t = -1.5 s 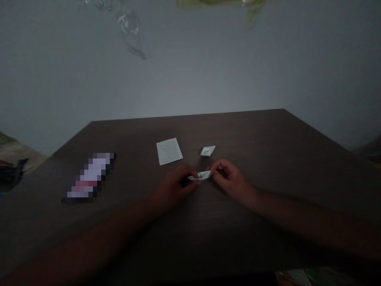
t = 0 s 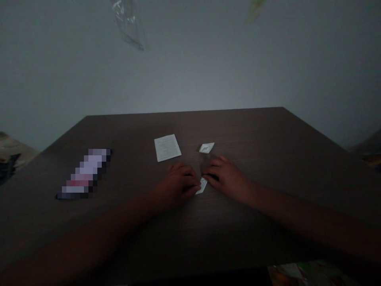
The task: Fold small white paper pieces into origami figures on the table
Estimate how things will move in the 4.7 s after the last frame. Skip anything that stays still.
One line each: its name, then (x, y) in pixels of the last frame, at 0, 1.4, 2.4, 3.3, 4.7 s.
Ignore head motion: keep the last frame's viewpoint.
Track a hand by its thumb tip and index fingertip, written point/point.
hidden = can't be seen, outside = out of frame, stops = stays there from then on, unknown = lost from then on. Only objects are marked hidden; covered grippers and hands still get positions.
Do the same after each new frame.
left hand: (198, 188)/(199, 191) (194, 189)/(198, 188) (187, 189)/(199, 188) (197, 191)/(199, 188) (199, 192)/(198, 189)
right hand: (202, 177)/(202, 180) (198, 189)/(199, 180) (196, 189)/(200, 179) (202, 185)/(198, 179) (202, 189)/(201, 176)

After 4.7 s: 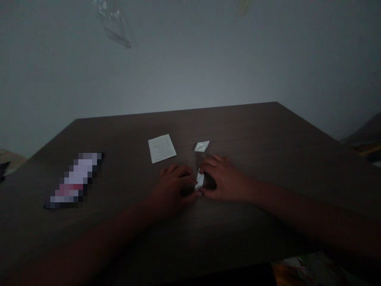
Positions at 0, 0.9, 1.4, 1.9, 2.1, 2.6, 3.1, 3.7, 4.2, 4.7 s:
small white origami boat: (199, 181) (201, 178) (200, 176) (197, 168) (197, 171) (198, 171) (201, 172) (201, 167) (187, 157) (183, 153)
left hand: (196, 192)/(196, 189) (193, 193)/(201, 191) (195, 185)/(198, 187) (191, 174)/(192, 173) (196, 177)/(197, 178) (194, 176)/(195, 175) (193, 178)/(198, 177) (192, 176)/(194, 172) (183, 163)/(182, 162) (178, 158)/(179, 158)
right hand: (200, 188)/(198, 176) (204, 173)/(204, 175) (204, 165)/(207, 168) (197, 174)/(200, 176) (194, 175)/(196, 174) (195, 174)/(197, 174) (195, 178)/(194, 175) (193, 176)/(196, 172) (214, 157)/(202, 149) (210, 156)/(200, 152)

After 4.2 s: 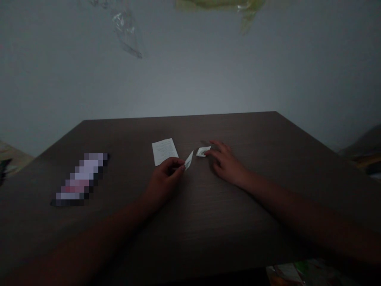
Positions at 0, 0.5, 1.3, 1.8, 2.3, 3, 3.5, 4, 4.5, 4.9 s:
small white origami boat: (189, 160) (185, 157) (195, 170) (196, 174) (197, 178) stops
small white origami boat: (203, 152) (201, 156) (197, 181) stops
left hand: (185, 166)/(183, 166) (180, 161)/(180, 162) (186, 175)/(189, 171) (188, 178)/(192, 175) (187, 178)/(191, 179) (186, 178)/(190, 179) (188, 182)/(192, 181) (191, 186)/(195, 182) (193, 187)/(194, 186) (193, 187)/(195, 187)
right hand: (215, 162)/(203, 154) (211, 161)/(201, 156) (201, 181)/(203, 176) (201, 182)/(201, 170) (201, 183)/(200, 172) (203, 181)/(200, 178) (203, 182)/(200, 179) (203, 180)/(199, 182) (201, 182)/(198, 182) (200, 185)/(199, 181)

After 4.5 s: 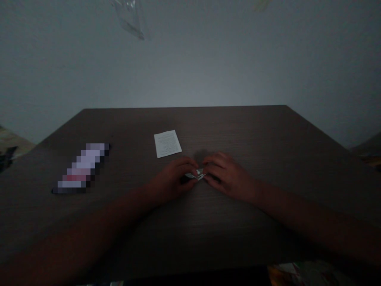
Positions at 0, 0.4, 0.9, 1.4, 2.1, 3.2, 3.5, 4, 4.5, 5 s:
left hand: (196, 180)/(197, 179) (196, 181)/(198, 181) (193, 178)/(195, 179) (190, 175)/(195, 171) (189, 174)/(194, 173) (186, 171)/(194, 171) (187, 171)/(195, 169) (185, 171)/(196, 169) (183, 170)/(193, 170) (183, 172)/(192, 175)

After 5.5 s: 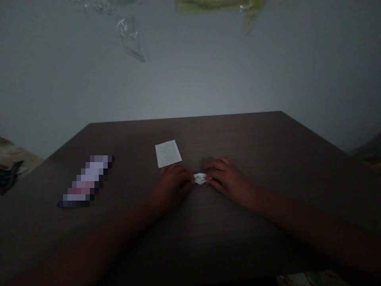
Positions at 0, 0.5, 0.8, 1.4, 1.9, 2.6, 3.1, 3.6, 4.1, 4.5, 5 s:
small white origami boat: (200, 178) (200, 178) (203, 179) (206, 182) (205, 180) (202, 179) (202, 178) (202, 178) (202, 179) (201, 176) (208, 157)
small white origami boat: (200, 181) (201, 181) (203, 183) (207, 185) (206, 183) (202, 182) (202, 181) (202, 182) (202, 182) (201, 178) (208, 159)
left hand: (189, 182)/(194, 182) (189, 181)/(195, 183) (192, 183)/(199, 184) (202, 187)/(204, 186) (200, 185)/(204, 183) (195, 183)/(198, 179) (193, 182)/(198, 181) (193, 183)/(197, 181) (192, 183)/(197, 184) (186, 177)/(193, 172) (176, 167)/(176, 157)
right hand: (207, 180)/(203, 181) (207, 181)/(203, 181) (207, 184)/(201, 181) (206, 187)/(200, 182) (206, 186)/(200, 182) (207, 184)/(204, 182) (208, 181)/(204, 181) (210, 182)/(206, 181) (208, 182)/(207, 184) (206, 181)/(204, 183) (216, 165)/(208, 162)

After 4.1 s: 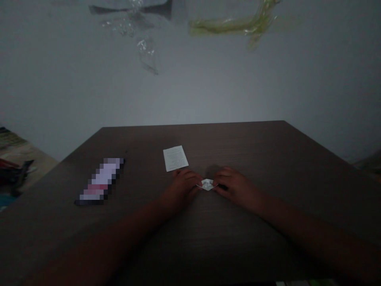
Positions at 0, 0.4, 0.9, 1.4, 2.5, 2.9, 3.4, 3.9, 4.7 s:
small white origami boat: (207, 184) (206, 180) (213, 162) (215, 160) (210, 161) stops
small white origami boat: (207, 187) (206, 183) (212, 164) (214, 161) (209, 162) stops
stack of white paper squares: (176, 158) (176, 158) (178, 159) (194, 170) (192, 170) (184, 164) (178, 161) stops
left hand: (197, 187)/(201, 188) (191, 180)/(198, 176) (182, 171)/(182, 161) (190, 180)/(194, 180) (192, 184)/(195, 171) (184, 175)/(189, 167) (186, 173)/(190, 167) (195, 191)/(200, 186) (197, 192)/(199, 189)
right hand: (213, 186)/(211, 189) (210, 185)/(209, 187) (220, 170)/(213, 167) (220, 167)/(213, 163) (221, 185)/(210, 185) (219, 195)/(204, 192) (213, 196)/(204, 197) (214, 198)/(206, 197) (218, 184)/(214, 187)

